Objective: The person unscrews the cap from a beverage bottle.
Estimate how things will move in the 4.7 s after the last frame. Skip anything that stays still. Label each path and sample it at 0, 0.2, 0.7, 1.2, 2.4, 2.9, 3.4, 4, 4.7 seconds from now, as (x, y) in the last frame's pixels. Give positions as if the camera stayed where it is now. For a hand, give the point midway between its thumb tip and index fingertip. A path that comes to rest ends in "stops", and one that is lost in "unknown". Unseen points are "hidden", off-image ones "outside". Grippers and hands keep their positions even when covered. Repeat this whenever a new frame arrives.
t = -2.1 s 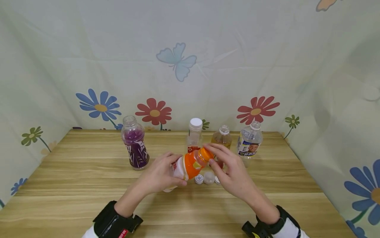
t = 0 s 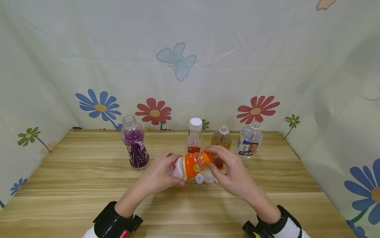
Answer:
orange-labeled bottle: (183, 168) (183, 168) (184, 168) (183, 168) (181, 163) (178, 158) (176, 156) (171, 153) (166, 150)
orange bottle cap: (208, 157) (208, 158) (210, 158) (210, 158) (217, 154) (218, 164) (223, 177) stops
left hand: (187, 169) (188, 169) (188, 169) (187, 169) (186, 164) (183, 159) (180, 157) (177, 154) (170, 149)
right hand: (208, 156) (209, 157) (208, 157) (209, 157) (216, 153) (217, 164) (226, 177) (231, 178) (227, 177)

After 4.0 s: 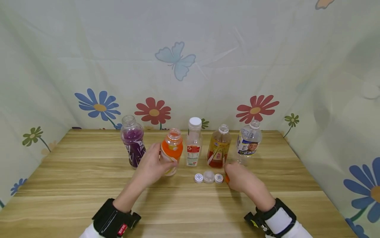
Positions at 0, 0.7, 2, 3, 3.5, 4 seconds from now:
left hand: (176, 154) (170, 149) (168, 143) (172, 145) (182, 162) (186, 174)
right hand: (230, 177) (227, 176) (213, 161) (208, 147) (205, 139) (202, 136)

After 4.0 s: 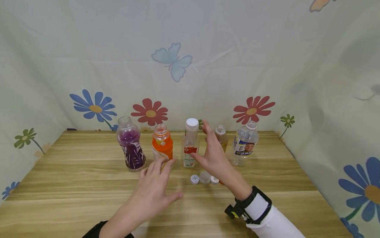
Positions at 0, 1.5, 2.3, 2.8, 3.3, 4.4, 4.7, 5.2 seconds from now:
clear bottle with red and white label: (190, 146) (190, 148) (193, 152) (189, 160) (187, 164) (184, 169) stops
wide white bottle cap: (192, 123) (192, 125) (201, 128) (199, 134) (200, 138) (205, 147) (206, 149) (208, 153)
left hand: (183, 175) (180, 175) (180, 170) (181, 169) (186, 167) (184, 170) stops
right hand: (199, 137) (194, 140) (199, 144) (197, 151) (196, 154) (204, 147) stops

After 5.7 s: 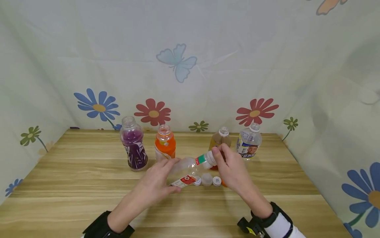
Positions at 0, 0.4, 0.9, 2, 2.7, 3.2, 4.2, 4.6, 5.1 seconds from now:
right hand: (216, 152) (216, 156) (217, 160) (219, 160) (218, 162) (213, 156) (210, 154) (210, 155) (213, 151)

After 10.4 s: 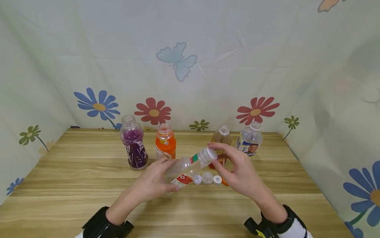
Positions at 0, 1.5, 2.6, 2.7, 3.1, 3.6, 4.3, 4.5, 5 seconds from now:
wide white bottle cap: (210, 155) (211, 155) (211, 157) (210, 158) (212, 158) (213, 160) (214, 160) (215, 159) (225, 152)
right hand: (212, 154) (211, 156) (216, 150) (216, 151) (213, 157) (212, 158) (214, 160) (215, 160) (225, 152)

